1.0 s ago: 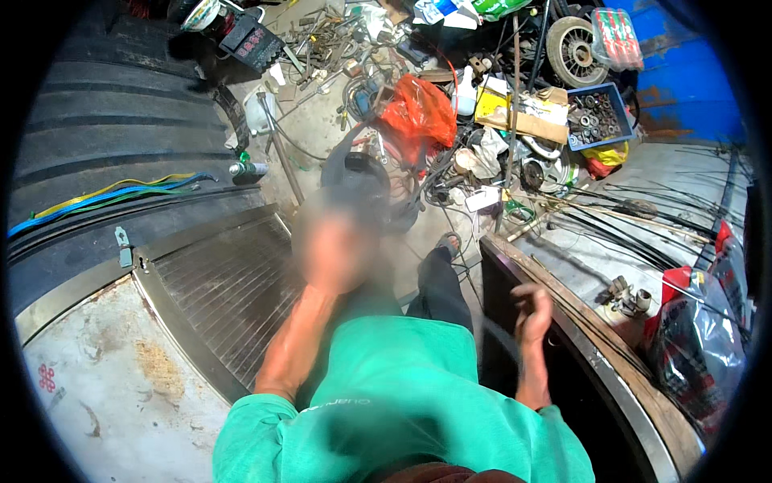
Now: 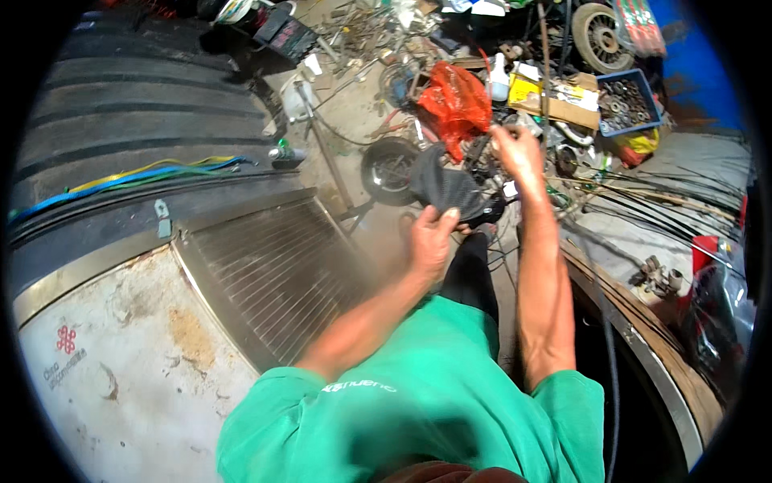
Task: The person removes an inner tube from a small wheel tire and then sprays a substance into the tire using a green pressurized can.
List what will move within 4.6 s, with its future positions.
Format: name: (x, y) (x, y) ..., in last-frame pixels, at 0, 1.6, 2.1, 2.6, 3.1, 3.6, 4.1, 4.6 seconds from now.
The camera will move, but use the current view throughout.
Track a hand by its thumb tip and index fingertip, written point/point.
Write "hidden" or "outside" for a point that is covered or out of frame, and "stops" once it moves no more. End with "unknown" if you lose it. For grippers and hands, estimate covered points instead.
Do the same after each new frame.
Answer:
black waist bag: (449, 187) (467, 245) (477, 261) (488, 283) (471, 274) (481, 264) (520, 299) hidden
left hand: (452, 210)/(453, 212) (454, 291)/(456, 284) (466, 310)/(469, 302) (468, 318)/(467, 307) (432, 292)/(432, 283) (360, 304)/(362, 305) (366, 356)/(369, 357) (354, 383)/(361, 384)
right hand: (497, 123)/(505, 126) (526, 201)/(500, 213) (479, 202)/(477, 211) (500, 248)/(499, 258) (481, 275)/(486, 283) (488, 277)/(493, 279) (522, 319)/(529, 314) (512, 373)/(518, 374)

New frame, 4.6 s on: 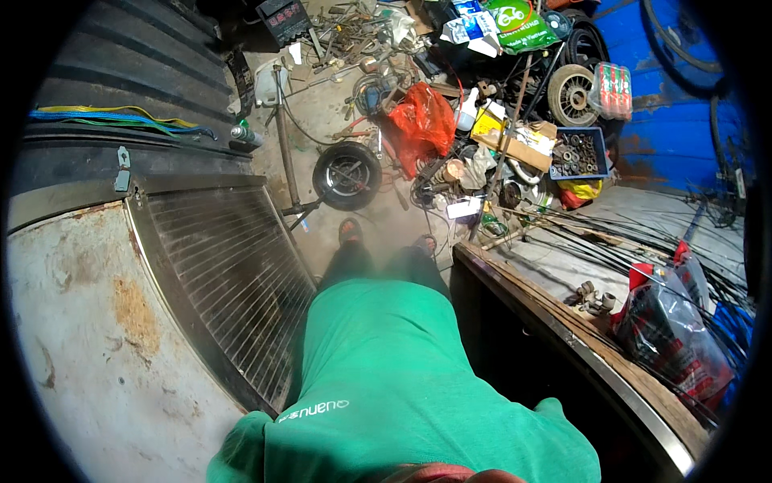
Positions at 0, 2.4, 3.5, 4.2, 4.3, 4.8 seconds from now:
left hand: (295, 384)/(301, 386) (289, 373)/(303, 386) (375, 310)/(374, 314) (390, 325)/(389, 320) (387, 322)/(386, 316) (386, 329)/(390, 315)
right hand: (450, 381)/(455, 383) (489, 352)/(488, 369) (405, 327)/(408, 322) (402, 328)/(402, 321) (402, 329)/(404, 321) (402, 325)/(404, 312)

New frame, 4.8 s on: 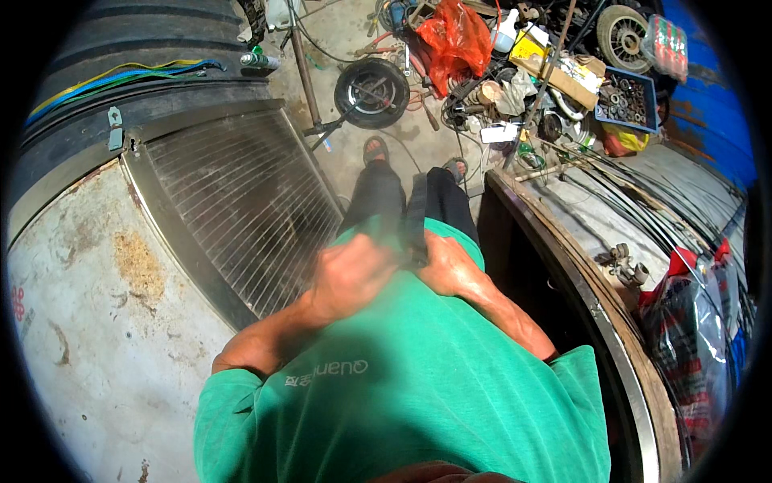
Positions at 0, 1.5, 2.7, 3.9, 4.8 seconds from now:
left hand: (389, 269)/(392, 254) (389, 285)/(389, 259) (385, 283)/(386, 260) (325, 189)/(324, 188) (357, 164)/(356, 166)
right hand: (411, 262)/(415, 246) (408, 288)/(401, 271) (403, 281)/(396, 262) (462, 194)/(468, 188) (431, 136)/(439, 136)

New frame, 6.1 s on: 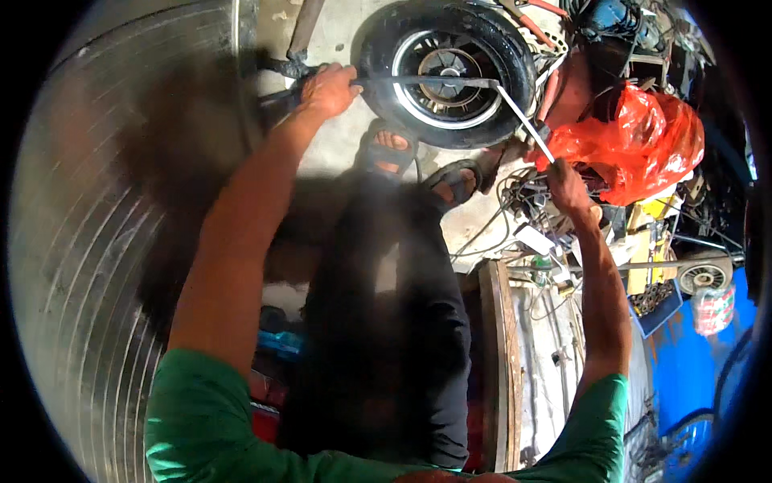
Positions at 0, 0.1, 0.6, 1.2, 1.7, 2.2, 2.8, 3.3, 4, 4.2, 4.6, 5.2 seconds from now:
small wheel with black tire: (446, 72) (446, 72) (446, 72) (459, 96) (470, 94) (467, 91) (468, 90) (466, 75) (441, 62) (451, 69) (459, 75) (467, 71)
long dark tire lever: (384, 82) (384, 82) (394, 78) (406, 90) (391, 79) (328, 53) outside stops
silver tire lever: (528, 126) (532, 132) (549, 69) (549, 104) (559, 93) (559, 115) (510, 180) (564, 216) (602, 149) (619, 135) (637, 126) (554, 129)
left hand: (357, 89)/(351, 77) (356, 89)/(350, 76) (359, 89)/(353, 79) (375, 93)/(373, 84) (341, 85)/(340, 73) (369, 10)/(355, 1) (417, 73)/(405, 55) (449, 58)/(413, 21) (428, 38)/outside (448, 42)/(421, 7) (468, 56)/(440, 19) (471, 49)/(434, 5)
right hand: (538, 162)/(542, 159) (552, 181)/(555, 174) (527, 104)/(535, 116) (514, 144)/(529, 153) (528, 132)/(541, 142) (536, 153)/(540, 166) (497, 241)/(498, 244) (548, 275)/(555, 242) (584, 205)/(580, 159) (608, 173)/(593, 130) (621, 136)/(602, 111) (529, 197)/(542, 162)

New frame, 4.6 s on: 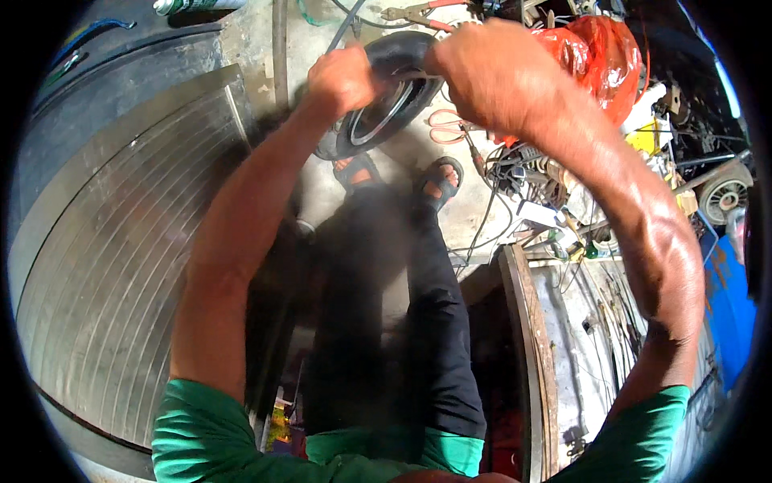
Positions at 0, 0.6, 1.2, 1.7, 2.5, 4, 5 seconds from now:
small wheel with black tire: (380, 97) (384, 91) (397, 87) (431, 75) (394, 90) (388, 88) (385, 85)
silver tire lever: (420, 75) (422, 107) (391, 114) (434, 105) (467, 148) (448, 98) (415, 118)
left hand: (376, 81)/(352, 63) (377, 76)/(346, 54) (418, 76)/(377, 50) (406, 102)/(387, 48) (373, 90)/(342, 56) (379, 78)/(357, 48) (380, 79)/(353, 37)
right hand: (462, 84)/(446, 74) (459, 166)/(454, 134) (379, 153)/(382, 151) (396, 148)/(384, 161) (494, 204)/(493, 173) (475, 135)/(467, 110) (423, 163)/(429, 153)

